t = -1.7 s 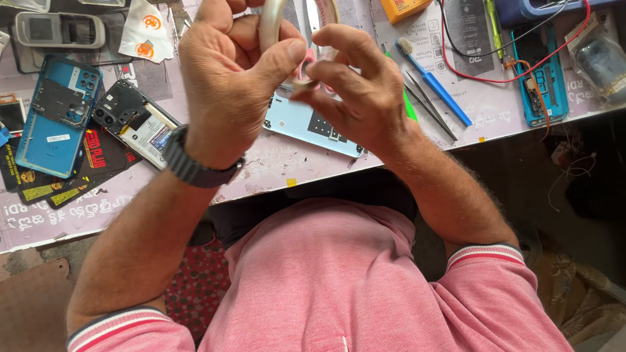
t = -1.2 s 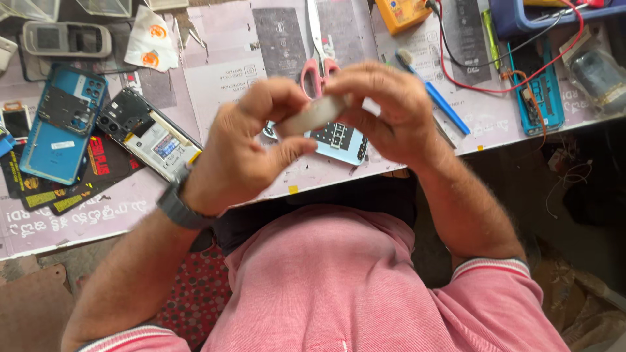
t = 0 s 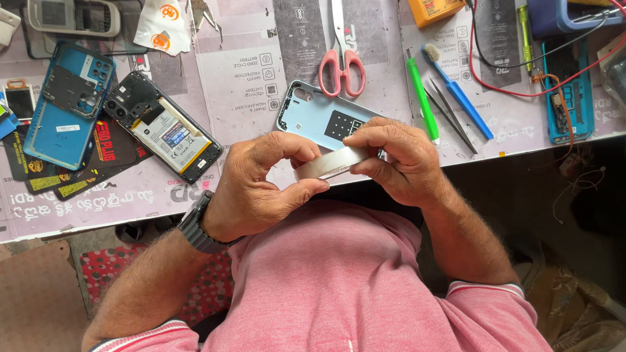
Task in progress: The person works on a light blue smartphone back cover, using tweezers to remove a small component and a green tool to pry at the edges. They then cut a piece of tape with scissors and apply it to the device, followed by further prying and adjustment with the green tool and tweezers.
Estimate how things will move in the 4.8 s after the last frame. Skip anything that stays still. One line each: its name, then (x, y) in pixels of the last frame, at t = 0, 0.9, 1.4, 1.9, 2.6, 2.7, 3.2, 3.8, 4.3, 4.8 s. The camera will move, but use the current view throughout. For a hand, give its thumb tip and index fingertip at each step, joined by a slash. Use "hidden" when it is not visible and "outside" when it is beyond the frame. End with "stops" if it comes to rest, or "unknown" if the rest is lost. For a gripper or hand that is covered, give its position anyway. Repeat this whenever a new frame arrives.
roll of tape: (333, 163) (331, 142) (331, 133) (340, 134) (336, 130) (335, 133) (337, 137) (341, 109) stops
left hand: (321, 186)/(311, 163) (295, 167)/(285, 145) (293, 150)/(286, 150) (280, 115)/(297, 119) (298, 131)/(295, 136) (298, 131)/(292, 138) (286, 123)/(282, 130) (290, 115)/(300, 108) (299, 118)/(305, 115) (295, 113)/(302, 123)
right hand: (351, 173)/(351, 140) (336, 181)/(354, 160) (323, 176)/(335, 166) (350, 171)/(367, 143) (331, 171)/(352, 150) (334, 173)/(354, 150) (358, 158)/(368, 132) (348, 152)/(368, 124) (347, 154)/(365, 127) (359, 142)/(374, 108)

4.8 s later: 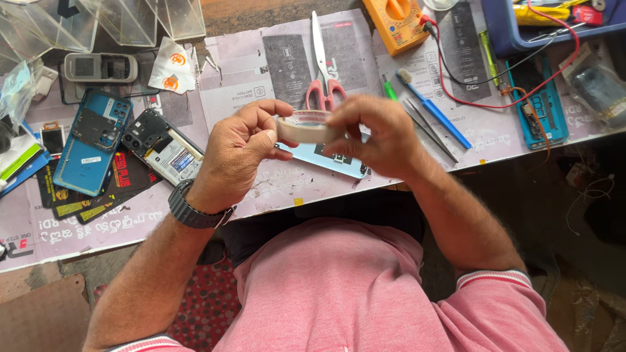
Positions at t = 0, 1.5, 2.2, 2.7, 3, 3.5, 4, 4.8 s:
roll of tape: (309, 127) (264, 77) (282, 74) (280, 65) (272, 67) (263, 70) stops
pink-handled scissors: (324, 78) (312, 68) (361, 38) (284, 43) (259, 39) (255, 63) stops
left hand: (273, 132)/(279, 140) (232, 89)/(241, 94) (251, 84)/(260, 90) (249, 74)/(261, 80) (249, 60)/(253, 67) (248, 69)/(248, 56) (246, 72)/(245, 57) (247, 64)/(249, 60)
right hand: (326, 151)/(333, 123) (313, 91)/(328, 83) (339, 68)/(362, 53) (293, 61)/(320, 40) (282, 50)/(311, 51) (277, 74)/(308, 76) (275, 78)/(295, 71) (277, 78)/(300, 74)

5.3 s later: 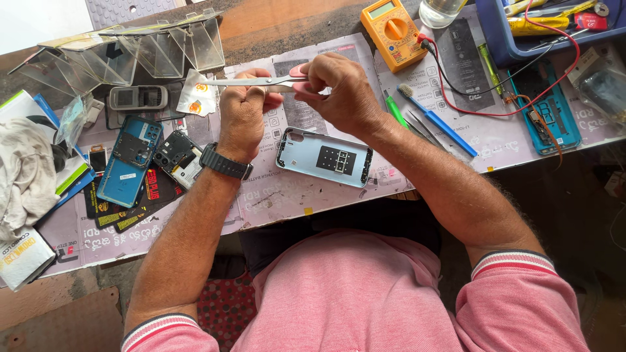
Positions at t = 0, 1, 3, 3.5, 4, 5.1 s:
roll of tape: (280, 88) (332, 49) hidden hidden hidden (321, 122)
pink-handled scissors: (270, 81) (339, 144) (341, 90) hidden hidden (354, 83)
left hand: (260, 81)/(271, 80) (290, 53)/(299, 50) (265, 109)/(263, 110) (266, 219)/(265, 215) (240, 170)/(234, 161) (299, 129)/(298, 134)
right hand: (294, 92)/(318, 88) (350, 163)/(335, 159) (328, 70)/(334, 64) unknown

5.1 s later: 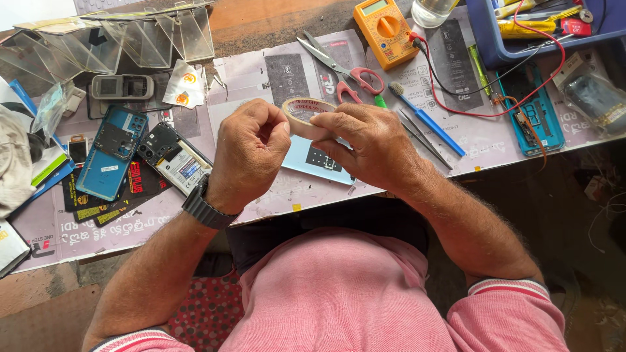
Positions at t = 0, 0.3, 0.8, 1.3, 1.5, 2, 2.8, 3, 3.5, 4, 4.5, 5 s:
roll of tape: (309, 117) (308, 122) (305, 108) (288, 78) (278, 70) (278, 55) (320, 58) (319, 60) (322, 65) (320, 72) (305, 80) (285, 76)
pink-handled scissors: (344, 75) (344, 75) (344, 75) (339, 69) (337, 66) (366, 46) (316, 117) (314, 117) (316, 117) (337, 122) (343, 70) (345, 87)
left hand: (285, 124)/(284, 130) (279, 120)/(280, 128) (270, 100)/(278, 105) (255, 74)/(266, 70) (244, 68)/(254, 66) (243, 57)/(252, 58) (283, 66)/(293, 65) (285, 66)/(294, 60) (286, 71)/(296, 58) (286, 77)/(295, 79) (277, 100)/(277, 103) (284, 125)/(284, 118)
right hand: (313, 146)/(315, 121) (313, 146)/(314, 119) (314, 124)/(313, 99) (349, 90)/(347, 84) (351, 86)/(352, 84) (375, 61)/(371, 60) (316, 129)/(308, 130) (319, 128)/(309, 128) (317, 133)/(311, 132) (339, 124)/(331, 120) (350, 89)/(355, 86) (298, 130)/(293, 112)

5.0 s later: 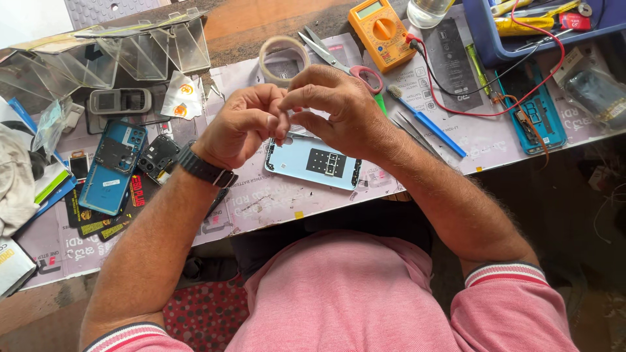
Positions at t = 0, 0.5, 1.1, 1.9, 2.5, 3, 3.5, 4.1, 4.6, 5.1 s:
light blue phone back cover: (313, 161) (313, 161) (313, 161) (297, 163) (292, 156) (295, 155) (292, 158) (291, 159) (294, 161) (297, 164)
small SIM card tray: (332, 165) (332, 165) (332, 165) (332, 165) (332, 165) (332, 165) (332, 165) (305, 168) (300, 165) hidden
left hand: (276, 118)/(275, 111) (279, 123)/(279, 116) (266, 138)/(266, 128) (269, 138)/(270, 129) (271, 135)/(273, 140) (272, 135)/(274, 140) (270, 137)/(273, 141) (272, 137)/(276, 137) stops
right hand: (290, 123)/(283, 104) (284, 127)/(283, 121) (304, 148)/(300, 139) (314, 183)/(314, 142) (310, 173)/(309, 133) (293, 144)/(294, 119) (310, 133)/(314, 114) (332, 168)/(306, 154) (325, 165)/(298, 158) (339, 149)/(319, 118)

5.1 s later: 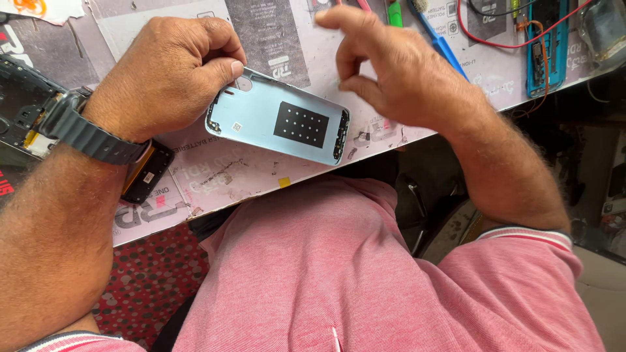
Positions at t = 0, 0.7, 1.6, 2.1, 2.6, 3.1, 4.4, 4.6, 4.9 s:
light blue phone back cover: (278, 115) (278, 124) (279, 123) (282, 125) (284, 123) stops
left hand: (237, 66)/(241, 64) (239, 71)/(240, 79) (240, 82)/(234, 87) (239, 79)/(236, 88) (235, 74)/(236, 82) (233, 75)/(233, 84) (227, 77)/(234, 89) (228, 79)/(248, 88) (229, 74)/(250, 86)
right hand: (345, 92)/(320, 32) (263, 87)/(251, 25) (267, 87)/(259, 33) (262, 88)/(250, 32) (264, 84)/(256, 34) (274, 72)/(263, 23) (278, 84)/(264, 32) (285, 82)/(275, 26) (284, 98)/(270, 46)

